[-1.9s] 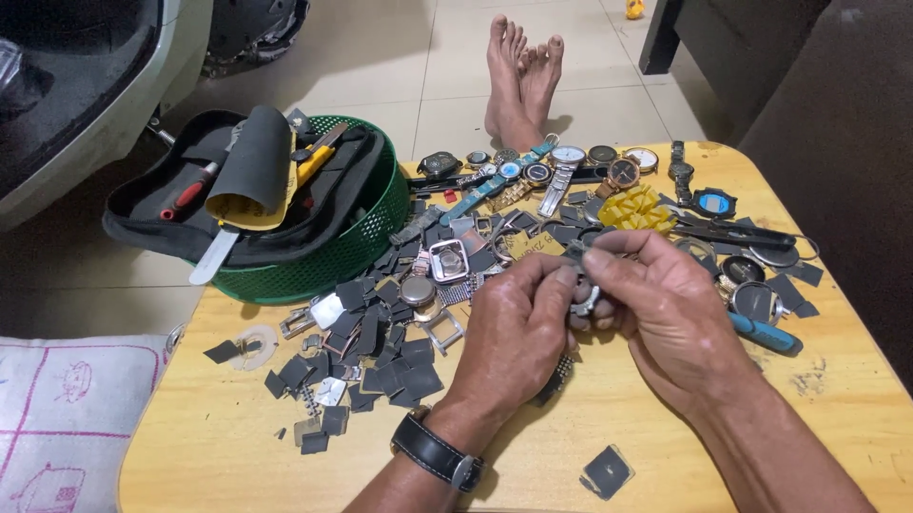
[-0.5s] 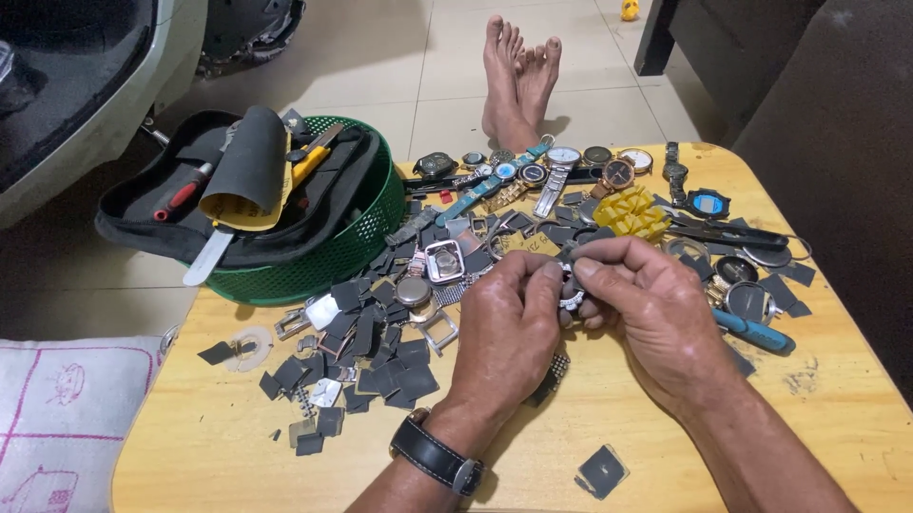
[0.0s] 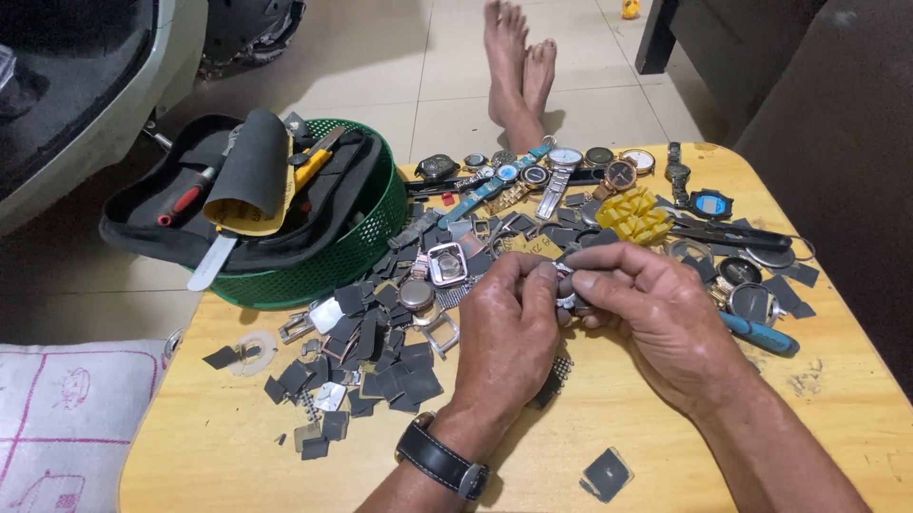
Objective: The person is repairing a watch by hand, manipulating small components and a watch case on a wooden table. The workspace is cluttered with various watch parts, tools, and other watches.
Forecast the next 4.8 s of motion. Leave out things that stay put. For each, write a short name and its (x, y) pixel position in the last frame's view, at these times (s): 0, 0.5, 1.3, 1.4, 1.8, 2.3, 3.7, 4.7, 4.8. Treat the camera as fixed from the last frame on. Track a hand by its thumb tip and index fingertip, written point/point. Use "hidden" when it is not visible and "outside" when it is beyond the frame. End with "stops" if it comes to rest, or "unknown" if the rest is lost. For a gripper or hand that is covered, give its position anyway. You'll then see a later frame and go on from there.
small dark sandpaper piece: (566, 281) (564, 263) (571, 262) (567, 264) (555, 255) (580, 254) (573, 252) (569, 254) (568, 260)
right hand: (587, 285)/(572, 259) (581, 282)/(580, 248) (589, 274)/(591, 258) (586, 276)/(582, 254) (578, 269)/(570, 239) (594, 270)/(592, 245) (582, 262)/(590, 240) (585, 261)/(587, 250) (578, 269)/(582, 245)

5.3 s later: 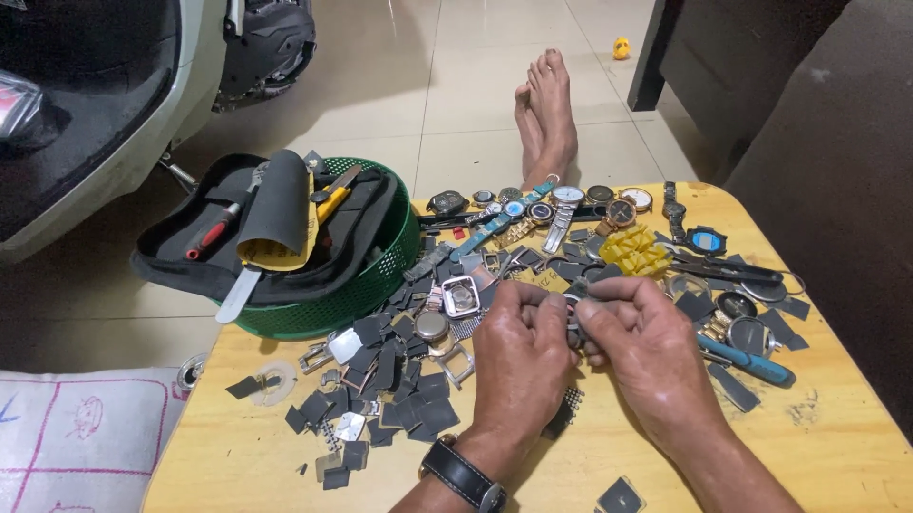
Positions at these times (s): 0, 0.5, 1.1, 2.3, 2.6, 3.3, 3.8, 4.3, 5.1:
left hand: (562, 305)/(559, 306) (569, 314)/(575, 312) (569, 311)/(570, 309) (560, 306)/(565, 307) (558, 307)/(560, 289) (572, 310)/(576, 318) (568, 311)/(569, 312) (572, 313)/(575, 317) (576, 312)/(582, 309)
right hand: (587, 317)/(588, 291) (591, 307)/(596, 289) (595, 302)/(601, 280) (590, 314)/(598, 286) (590, 322)/(599, 282) (603, 306)/(608, 285) (593, 318)/(592, 300) (598, 306)/(601, 287) (604, 311)/(611, 301)

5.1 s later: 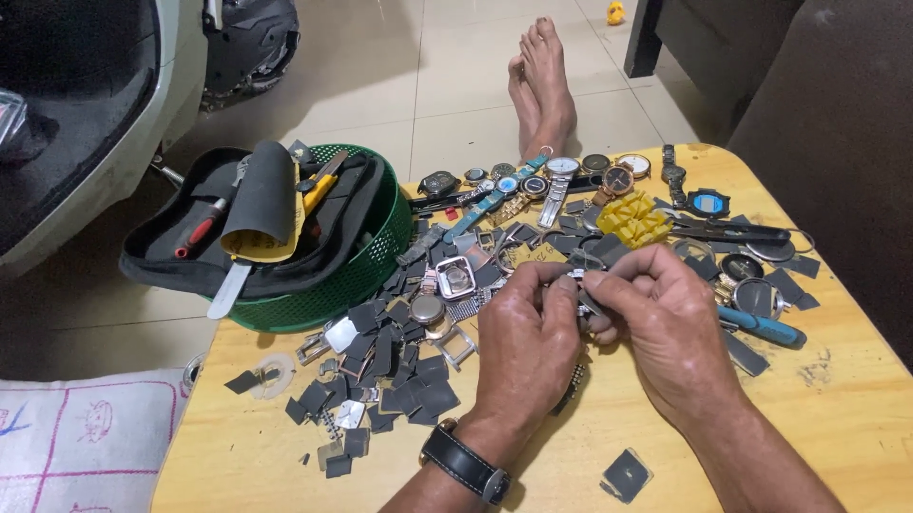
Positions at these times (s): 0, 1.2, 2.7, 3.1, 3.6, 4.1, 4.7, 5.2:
left hand: (568, 285)/(576, 283) (570, 287)/(570, 278) (572, 284)/(583, 281) (566, 285)/(577, 276) (583, 289)/(594, 291) (564, 284)/(574, 283) (575, 288)/(588, 284) (579, 294)/(580, 290)
right hand: (599, 283)/(605, 273) (598, 282)/(600, 253) (598, 276)/(600, 258) (593, 283)/(597, 252) (602, 271)/(601, 258) (592, 281)/(594, 266) (597, 275)/(588, 259) (597, 271)/(597, 250)

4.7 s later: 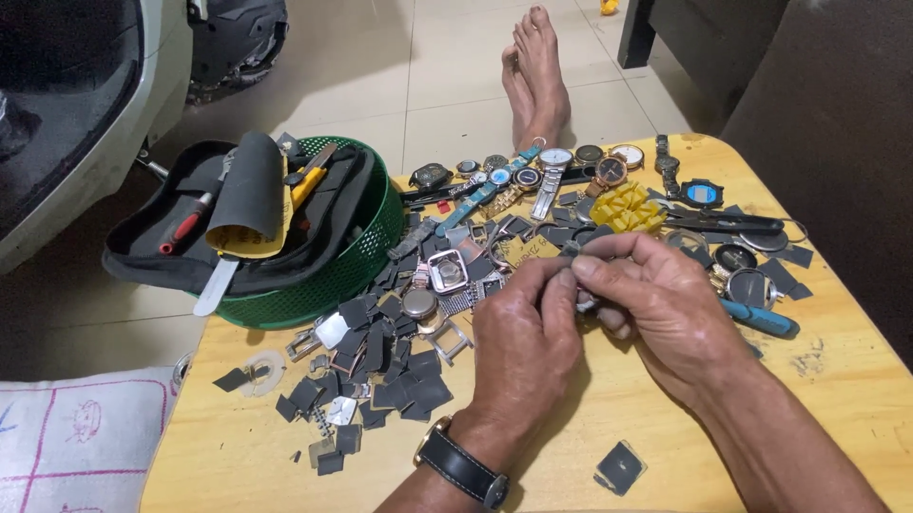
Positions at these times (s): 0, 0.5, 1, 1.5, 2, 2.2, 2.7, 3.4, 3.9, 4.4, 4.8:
silver watch with metal bracelet: (583, 295) (585, 294) (566, 285) (575, 292) (575, 290) (566, 283) (573, 290) (580, 289) (564, 281) (581, 291) (579, 291)
left hand: (569, 280)/(583, 277) (574, 286)/(575, 282) (550, 277)/(551, 265) (562, 281)/(561, 283) (563, 282)/(565, 283) (558, 275)/(555, 270) (562, 279)/(561, 277) (566, 280)/(570, 279) (552, 271)/(551, 269) (567, 282)/(569, 281) (568, 285)/(570, 279)
right hand: (592, 268)/(583, 251) (592, 263)/(592, 242) (576, 286)/(584, 254) (578, 269)/(587, 252) (580, 268)/(593, 247) (578, 275)/(578, 261) (580, 266)/(586, 248) (582, 255)/(588, 241) (574, 274)/(580, 247) (580, 256)/(586, 241) (580, 264)/(590, 241)

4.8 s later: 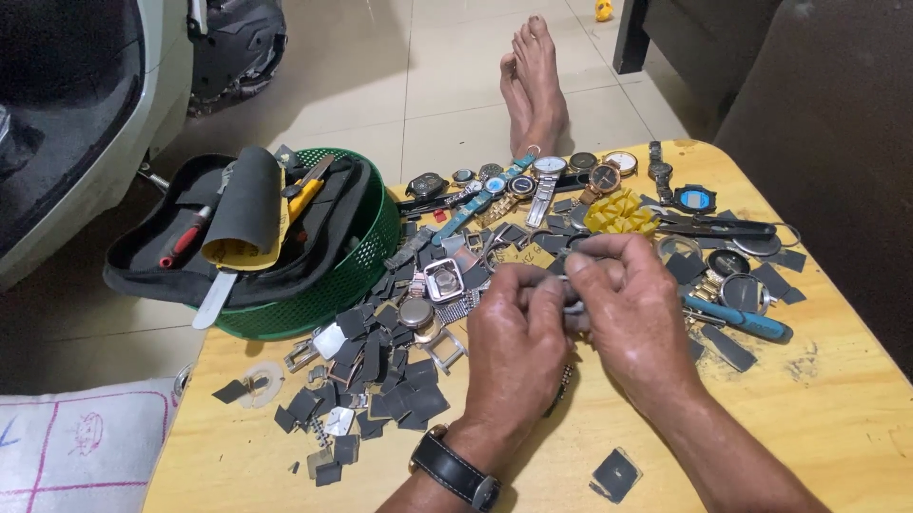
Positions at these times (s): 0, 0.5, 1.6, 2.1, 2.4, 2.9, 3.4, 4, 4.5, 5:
left hand: (560, 291)/(562, 284) (547, 280)/(546, 278) (539, 284)/(554, 278) (553, 285)/(557, 286) (562, 290)/(569, 298) (546, 279)/(550, 279) (558, 291)/(562, 297) (551, 285)/(557, 281) (559, 290)/(565, 293) (543, 279)/(545, 277)
right hand: (572, 270)/(582, 247) (566, 278)/(575, 249) (571, 271)/(577, 248) (573, 271)/(579, 246) (577, 262)/(581, 243) (572, 283)/(577, 249) (574, 269)/(578, 249) (571, 279)/(571, 263) (572, 271)/(578, 247) (572, 278)/(570, 268)

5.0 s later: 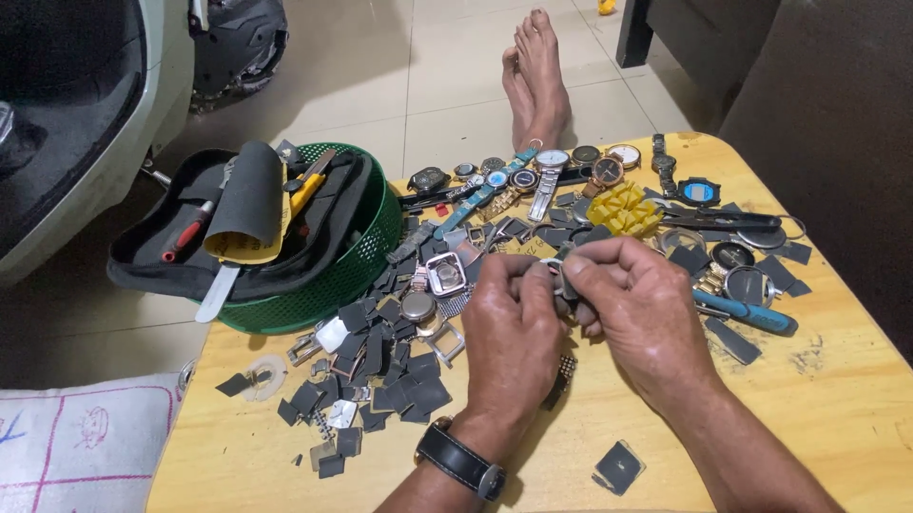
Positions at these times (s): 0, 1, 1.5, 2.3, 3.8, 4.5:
silver watch with metal bracelet: (558, 281) (575, 289) (559, 282) stops
left hand: (545, 274)/(547, 272) (563, 284)/(555, 285) (545, 278)/(549, 269) stops
right hand: (574, 272)/(572, 262) (576, 264)/(582, 241) (567, 275)/(577, 241) (567, 277)/(575, 248) (570, 281)/(581, 254) (563, 278)/(577, 247)

